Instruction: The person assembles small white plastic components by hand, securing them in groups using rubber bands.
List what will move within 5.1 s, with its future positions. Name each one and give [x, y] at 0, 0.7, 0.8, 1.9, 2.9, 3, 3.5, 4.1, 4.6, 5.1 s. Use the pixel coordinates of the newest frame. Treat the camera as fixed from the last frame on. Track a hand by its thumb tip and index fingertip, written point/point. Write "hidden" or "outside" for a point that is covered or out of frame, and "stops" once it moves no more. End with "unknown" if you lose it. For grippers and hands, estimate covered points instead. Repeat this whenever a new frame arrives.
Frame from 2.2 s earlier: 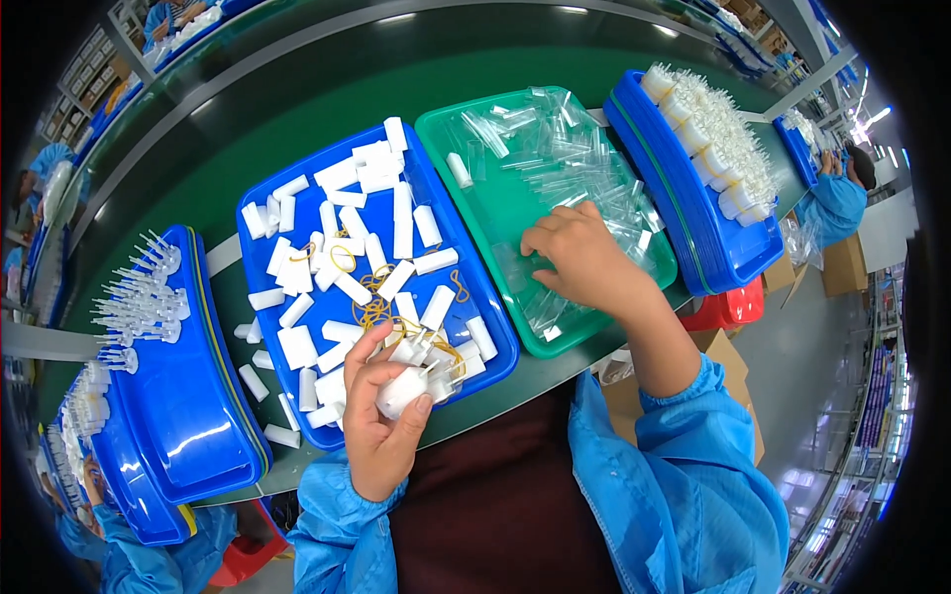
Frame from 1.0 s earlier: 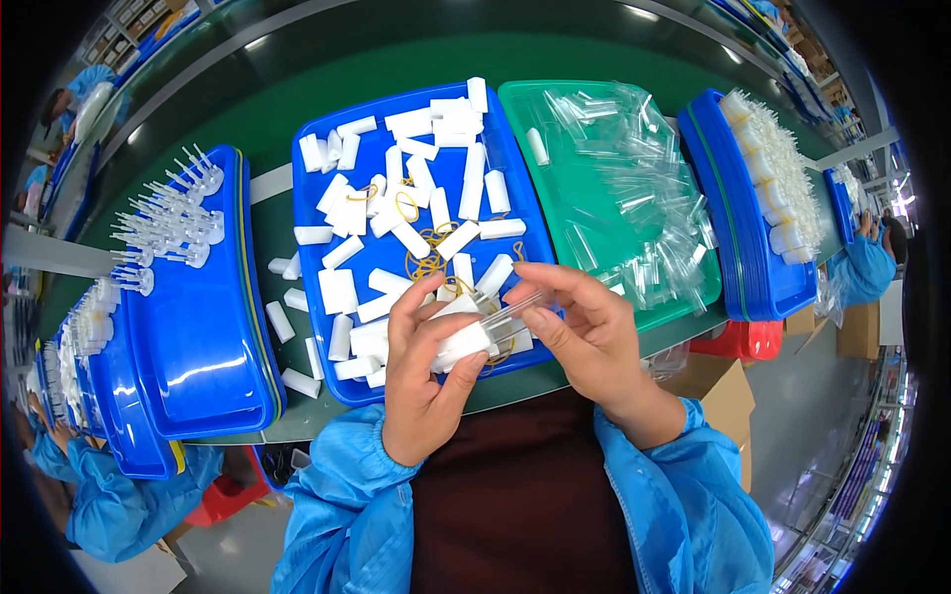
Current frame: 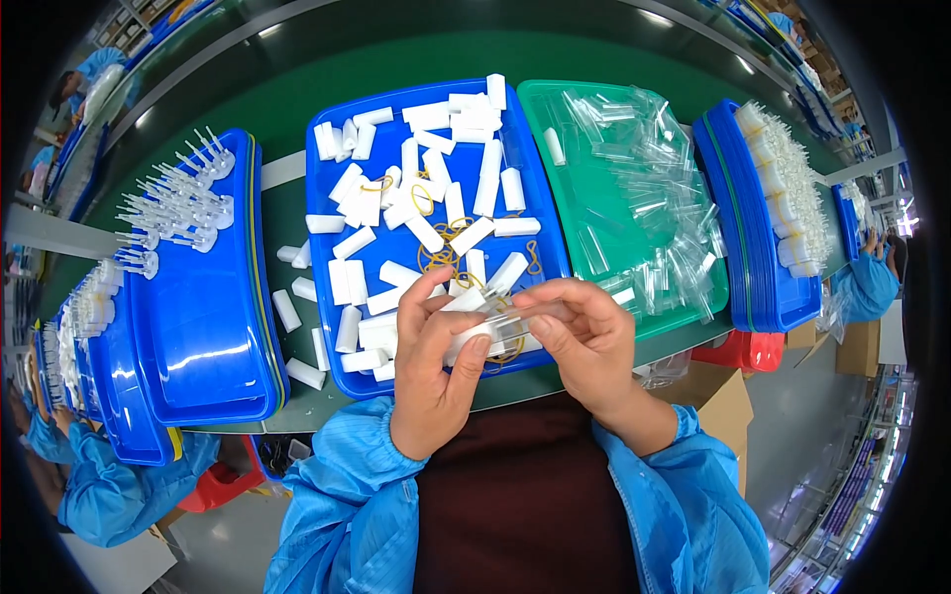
bundle of white plastic components: [470, 330] [475, 332] [476, 334] [490, 355] [472, 331] [474, 332] [479, 328] [469, 329] stops
clear plastic sleeve: hidden hidden hidden hidden [589, 258] [564, 296] [548, 301] [531, 313] [500, 326] [494, 330]
left hand: [486, 338]/[483, 322] [492, 413]/[447, 285] [487, 428]/[442, 285] [490, 380]/[494, 346] [480, 353]/[481, 322] [481, 353]/[484, 321] [486, 351]/[487, 319] [488, 340]/[476, 314] [491, 341]/[488, 323] [485, 339]/[478, 322]
right hand: [536, 325]/[531, 293] [529, 330]/[529, 302] [526, 335]/[527, 308] [523, 396]/[518, 381] [587, 271]/[594, 241] [564, 314]/[573, 280] [546, 316]/[543, 261] [528, 326]/[529, 294] [531, 327]/[530, 293] [532, 323]/[523, 288]

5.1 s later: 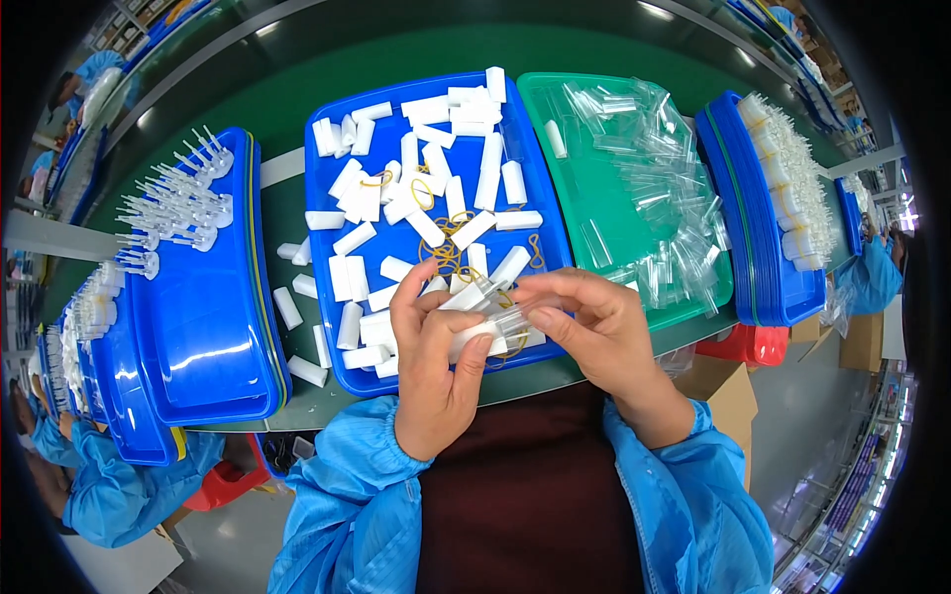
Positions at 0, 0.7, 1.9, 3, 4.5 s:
bundle of white plastic components: [473, 322] [484, 342] [501, 345] [504, 358] [428, 355]
clear plastic sleeve: [496, 325] [493, 363] hidden hidden hidden
left hand: [487, 335]/[480, 317] [509, 435]/[458, 318] [505, 363]/[502, 345] [519, 395]/[506, 318] [484, 356]/[459, 328]
right hand: [534, 318]/[525, 282] [505, 365]/[502, 344] [534, 360]/[527, 348] [553, 366]/[557, 321] [504, 355]/[505, 347]

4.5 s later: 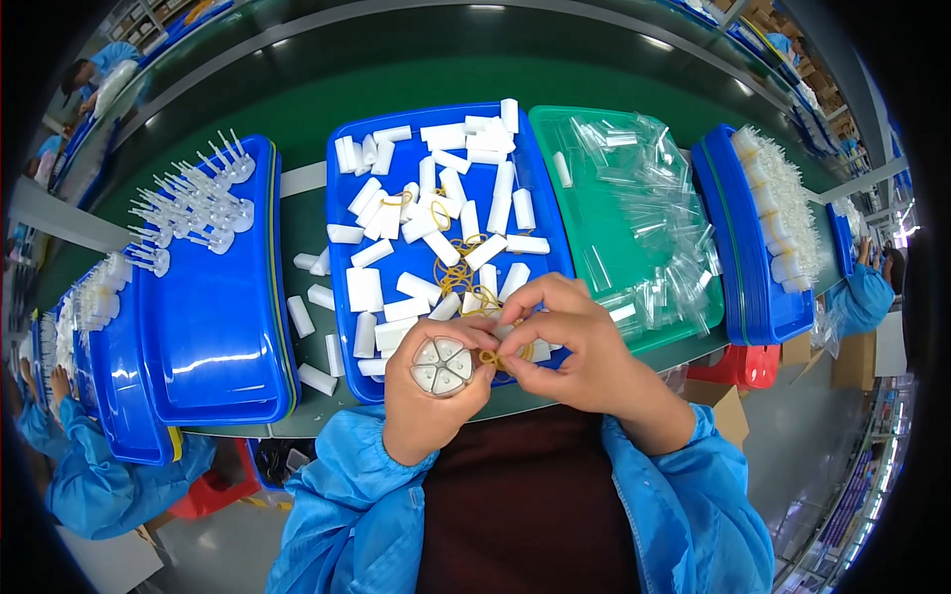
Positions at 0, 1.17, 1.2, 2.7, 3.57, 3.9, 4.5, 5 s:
bundle of white plastic components: [443, 365] [435, 450] [438, 450] [479, 455] [412, 371] [434, 382] [502, 399] [466, 392]
yellow rubber band: [492, 358] [525, 446] [530, 437] [559, 441] hidden hidden hidden hidden
yellow rubber band: hidden hidden hidden hidden [433, 224] [467, 345] [543, 368] [529, 377]
left hand: [495, 368]/[473, 340] [457, 512]/[466, 483] [466, 505]/[471, 477] [511, 476]/[519, 361] [465, 389]/[445, 353] [478, 404]/[455, 359] [520, 417]/[491, 307] [513, 393]/[375, 287]
right hand: [513, 367]/[516, 358] [620, 432]/[618, 441] [633, 421]/[614, 439] [567, 425]/[558, 413] [445, 222]/[449, 217] [482, 354]/[490, 343] [675, 391]/[549, 318] [613, 386]/[577, 337]

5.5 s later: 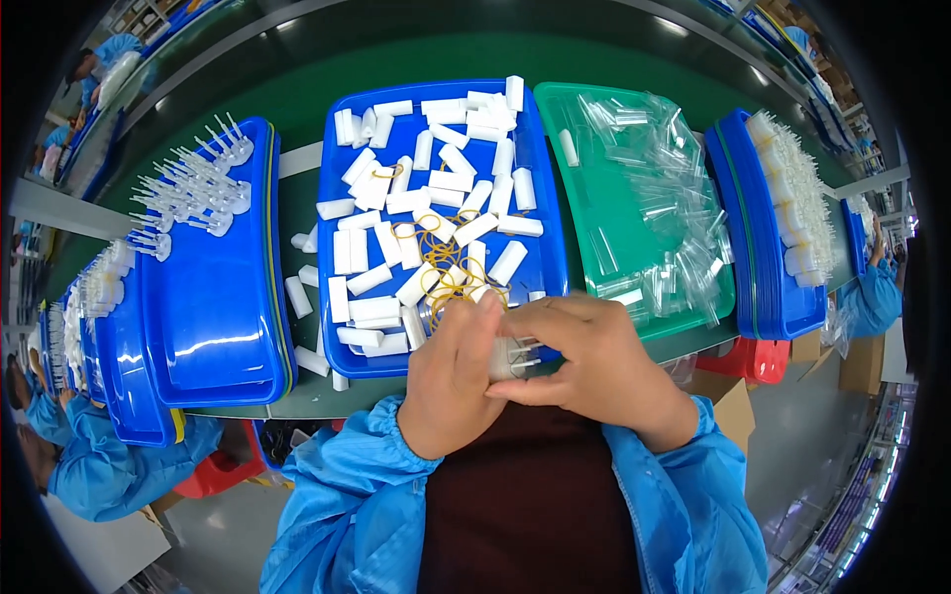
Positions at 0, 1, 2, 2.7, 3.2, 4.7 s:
bundle of white plastic components: [508, 358] [490, 337] [506, 334] stops
yellow rubber band: [510, 352] [490, 331] [506, 330] stops
left hand: [514, 368]/[489, 295] [471, 325]/[492, 266] [478, 332]/[498, 265] [499, 345]/[508, 270] [477, 323]/[509, 270] [479, 331]/[507, 276]
right hand: [505, 392]/[502, 328] [498, 381]/[502, 298] [510, 380]/[521, 279] [512, 375]/[524, 296] [513, 378]/[523, 290] [514, 380]/[531, 288]

